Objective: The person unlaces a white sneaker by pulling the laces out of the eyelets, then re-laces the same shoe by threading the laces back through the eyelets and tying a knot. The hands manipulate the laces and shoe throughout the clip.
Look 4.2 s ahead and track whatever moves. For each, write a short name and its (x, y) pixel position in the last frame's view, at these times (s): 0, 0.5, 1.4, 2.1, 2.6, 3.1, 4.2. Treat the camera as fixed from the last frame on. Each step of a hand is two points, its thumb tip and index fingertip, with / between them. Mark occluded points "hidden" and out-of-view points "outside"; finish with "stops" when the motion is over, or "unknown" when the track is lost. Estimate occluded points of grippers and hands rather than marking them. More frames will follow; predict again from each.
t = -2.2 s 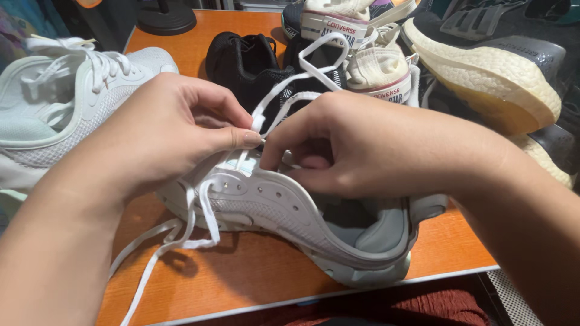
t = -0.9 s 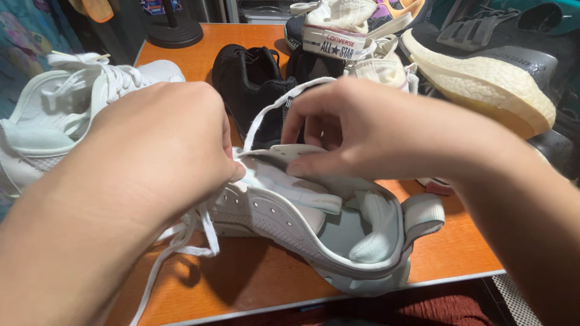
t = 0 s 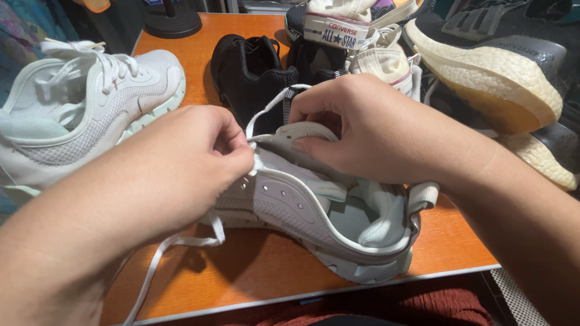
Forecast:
white shoelace: (253, 154) (226, 164) (250, 160) (287, 112) (304, 87) (271, 115) (287, 115)
left hand: (247, 160)/(239, 167) (227, 149)/(225, 163) (203, 165)/(223, 177) (196, 152)/(217, 169) (283, 131)/(271, 146) (294, 89)/(289, 101) (218, 173)/(208, 172)
right hand: (301, 150)/(296, 140) (244, 168)/(243, 151) (252, 174)/(279, 158) outside/(463, 1) (430, 86)/(427, 97) (303, 166)/(287, 131) (300, 89)/(285, 116)

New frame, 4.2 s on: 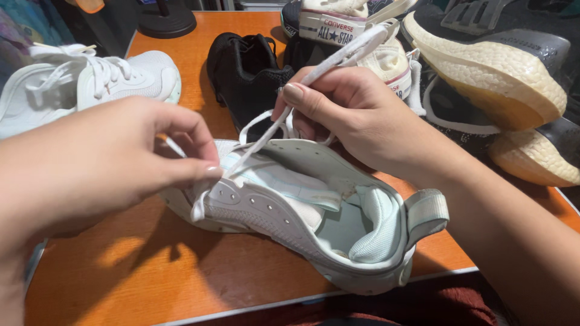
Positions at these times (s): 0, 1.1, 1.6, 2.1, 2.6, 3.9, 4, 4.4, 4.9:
white and mint sneaker: (290, 210) (293, 190) (289, 214) (289, 214) (297, 215) (285, 190) stops
white shoelace: (281, 118) (263, 81) (265, 129) (269, 105) (306, 100) (257, 122) (253, 123) (175, 38) (343, 143)
left hand: (212, 178)/(202, 177) (260, 102)/(250, 107) (256, 126)/(249, 130) (268, 125)/(243, 111) (232, 177)/(230, 165) (242, 141)/(236, 126) (251, 141)/(243, 127) (138, 15)/(155, 30) (246, 110)/(239, 128)
right hand: (293, 91)/(280, 119) (453, 74)/(470, 93) (268, 135)/(271, 122) (288, 55)/(291, 104) (356, 33)/(359, 79) (313, 140)/(326, 132) (315, 136)/(327, 130) (314, 133)/(328, 124) (417, 146)/(391, 126)

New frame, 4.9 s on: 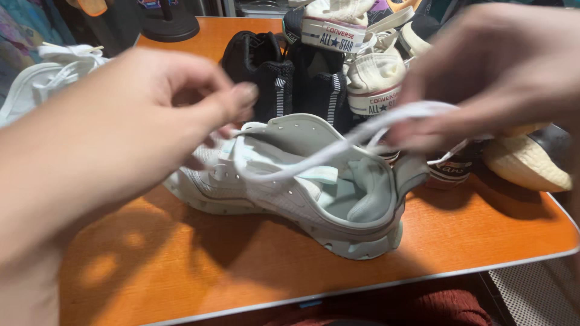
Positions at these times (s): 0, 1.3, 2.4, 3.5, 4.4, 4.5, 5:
white and mint sneaker: (285, 188) (274, 196) (288, 200) (284, 191) stops
white shoelace: (344, 145) (189, 133) (251, 289) (388, 136) (391, 51) outside (381, 47)
left hand: (252, 111)/(244, 129) (133, 113)/(135, 138) (221, 185)/(193, 193) (356, 107)/(341, 54) unknown
right hand: (417, 149)/(391, 129) (271, 153)/(244, 142) (277, 140)/(255, 140) (457, 113)/(452, 123) (393, 90)/(375, 86) (430, 53)/(406, 53) outside/(416, 7)

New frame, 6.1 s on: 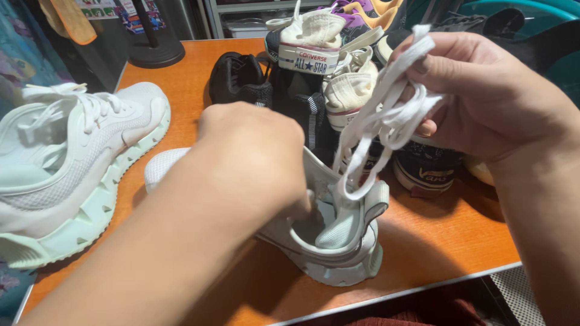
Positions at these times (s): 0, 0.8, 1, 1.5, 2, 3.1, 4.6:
white and mint sneaker: (290, 231) (274, 209) (269, 209) (277, 205) (210, 215) (159, 145) (174, 108)
white shoelace: (385, 113) (301, 155) (296, 178) (292, 195) hidden hidden hidden
white and mint sneaker: (77, 158) (77, 158) (77, 158) (77, 158) (77, 158) (69, 155) (257, 214)
left hand: (295, 217)/(270, 175) (241, 132)/(215, 165) (239, 130)/(208, 168) (239, 140)/(198, 139) (170, 137)/(154, 119) (94, 174)/(39, 150) (152, 250)/(151, 215)
right hand: (425, 66)/(401, 66) (296, 136)/(287, 131) (328, 176)/(305, 152) (315, 180)/(310, 154) (238, 188)/(209, 129) (175, 114)/(181, 72) (341, 129)/(318, 121)

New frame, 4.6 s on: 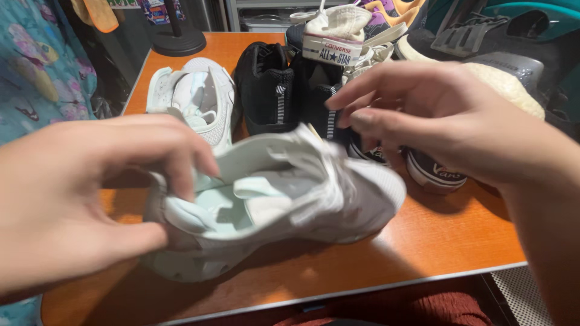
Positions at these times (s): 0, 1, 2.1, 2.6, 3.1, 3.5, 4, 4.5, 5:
white and mint sneaker: (272, 204) (276, 227) (250, 214) (250, 214) (250, 214) (250, 214) (250, 214) (250, 214) (246, 212)
white shoelace: (326, 172) (320, 175) (268, 166) (280, 154) (278, 149) (271, 147) (282, 173) (283, 175) (280, 184)
left hand: (169, 236)/(170, 201) (252, 175)/(258, 166) (242, 125)/(264, 105) (268, 141)/(275, 120) (262, 140)/(267, 137) (261, 119)/(272, 107) (189, 83)/(195, 66) (217, 151)/(213, 130) (205, 153)/(202, 137)
right hand: (361, 121)/(336, 113) (338, 190)/(334, 183) (287, 166)/(281, 159) (326, 128)/(322, 127) (402, 103)/(390, 98) (278, 161)/(277, 162) (401, 100)/(382, 112) (288, 145)/(285, 132) (260, 162)/(261, 149)

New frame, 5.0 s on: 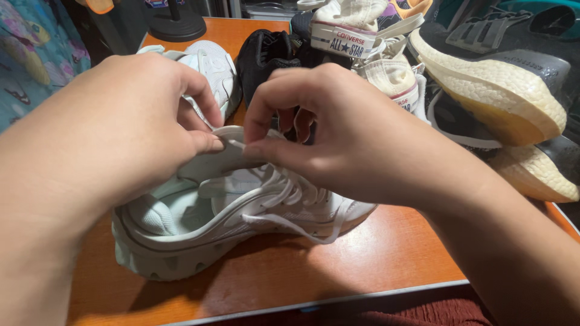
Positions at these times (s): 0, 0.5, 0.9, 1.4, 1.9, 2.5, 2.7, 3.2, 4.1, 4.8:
white and mint sneaker: (245, 208) (246, 208) (257, 206) (254, 204) (258, 203) (257, 213) (257, 213) (257, 213) (252, 205) (253, 204)
white shoelace: (281, 181) (284, 169) (291, 170) (290, 165) (295, 167) (297, 179) (298, 168) (264, 174) (266, 153) (280, 172)
left hand: (205, 145)/(202, 129) (206, 146)/(201, 134) (211, 151)/(206, 143) (218, 144)/(218, 129) (216, 142)/(213, 128) (288, 180)/(262, 168) (323, 204)/(289, 169) (155, 75)/(142, 65) (212, 144)/(197, 138) (216, 136)/(204, 119)
right hand: (261, 158)/(263, 144) (314, 146)/(311, 147) (360, 60)/(353, 80) (315, 159)/(306, 169) (344, 59)/(340, 80) (321, 180)/(305, 160) (325, 165)/(324, 144) (305, 162)/(282, 148) (265, 169)/(274, 179) (455, 39)/(455, 39)

